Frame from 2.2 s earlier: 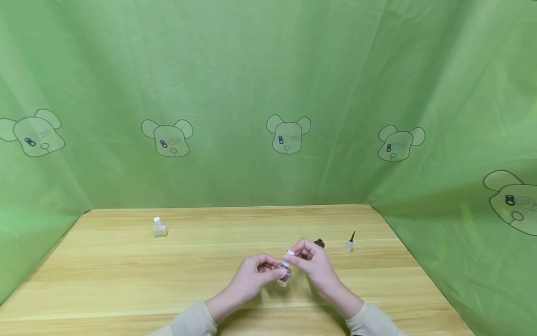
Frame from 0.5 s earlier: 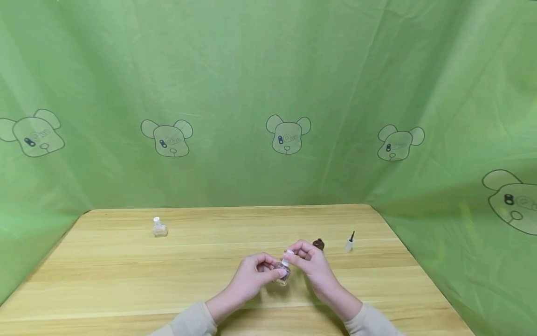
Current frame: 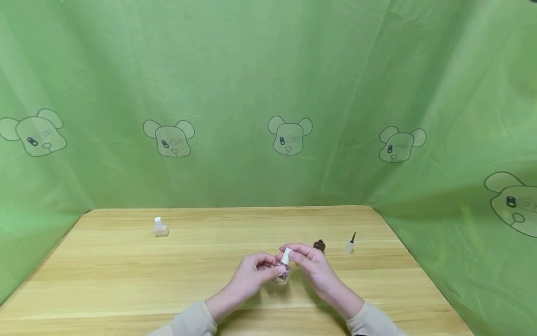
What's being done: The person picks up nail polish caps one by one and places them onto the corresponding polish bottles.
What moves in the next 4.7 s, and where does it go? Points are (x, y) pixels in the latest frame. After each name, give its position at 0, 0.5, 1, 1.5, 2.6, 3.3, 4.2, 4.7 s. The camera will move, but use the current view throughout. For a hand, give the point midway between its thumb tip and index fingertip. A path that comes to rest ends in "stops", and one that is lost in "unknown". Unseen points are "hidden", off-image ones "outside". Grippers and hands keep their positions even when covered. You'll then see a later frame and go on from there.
mauve pink nail polish bottle: (284, 273) (283, 275) (272, 255) (251, 234) (242, 228) stops
white cap with pink brush: (286, 256) (285, 259) (273, 242) (251, 223) (241, 218) stops
left hand: (295, 266) (294, 269) (284, 250) (264, 230) (255, 224) (256, 226) (261, 212) (295, 229)
right hand: (297, 249) (296, 251) (306, 239) (338, 216) (376, 214) (362, 234) (359, 243) (359, 243)

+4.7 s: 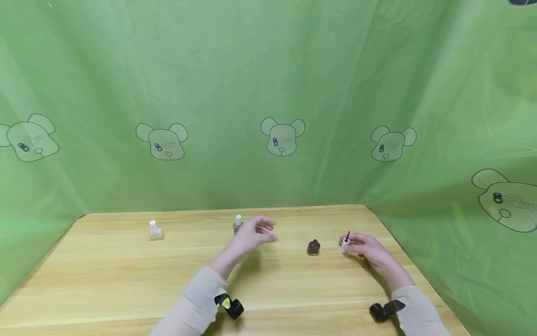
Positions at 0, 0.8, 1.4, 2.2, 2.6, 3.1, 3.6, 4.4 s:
dark red nail polish bottle: (313, 247) (313, 247) (314, 247) (312, 247) (307, 245) (307, 239) (303, 235) (301, 239)
white cap with dark red brush: (345, 245) (345, 243) (345, 244) (344, 242) (345, 241) (340, 236) (336, 232) (332, 236)
left hand: (290, 229) (314, 251) (323, 245) (327, 246) (322, 244) (322, 239) (319, 236) (319, 241)
right hand: (354, 242) (352, 241) (351, 241) (352, 241) (352, 238) (348, 233) (345, 231) (339, 236)

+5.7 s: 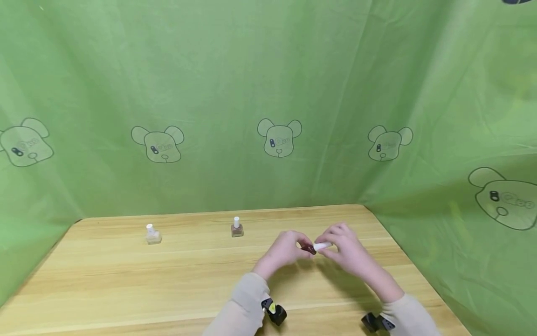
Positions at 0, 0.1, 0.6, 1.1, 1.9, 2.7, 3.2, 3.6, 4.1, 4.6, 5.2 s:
dark red nail polish bottle: (307, 248) (307, 248) (309, 249) (310, 247) (314, 250) stops
white cap with dark red brush: (321, 246) (321, 246) (322, 246) (318, 236) (322, 240) (322, 236) (324, 236) (322, 234) (325, 239) (324, 234) (326, 234)
right hand: (329, 246) (329, 247) (329, 242) (333, 227) (336, 228) (335, 229) (335, 228) (334, 225) (338, 232) (337, 223) (337, 229)

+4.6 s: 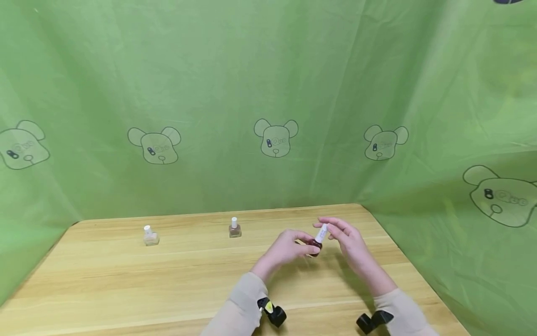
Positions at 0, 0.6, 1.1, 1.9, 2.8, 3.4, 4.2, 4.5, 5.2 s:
dark red nail polish bottle: (315, 247) (316, 249) (320, 251) (317, 245) (320, 247) (310, 239) (300, 228) stops
white cap with dark red brush: (321, 233) (323, 234) (327, 238) (325, 230) (327, 233) (318, 227) (302, 218) stops
left hand: (332, 247) (331, 247) (336, 250) (333, 243) (335, 245) (328, 237) (315, 226) stops
right hand: (334, 223) (334, 229) (340, 231) (334, 223) (339, 227) (339, 222) (367, 216) stops

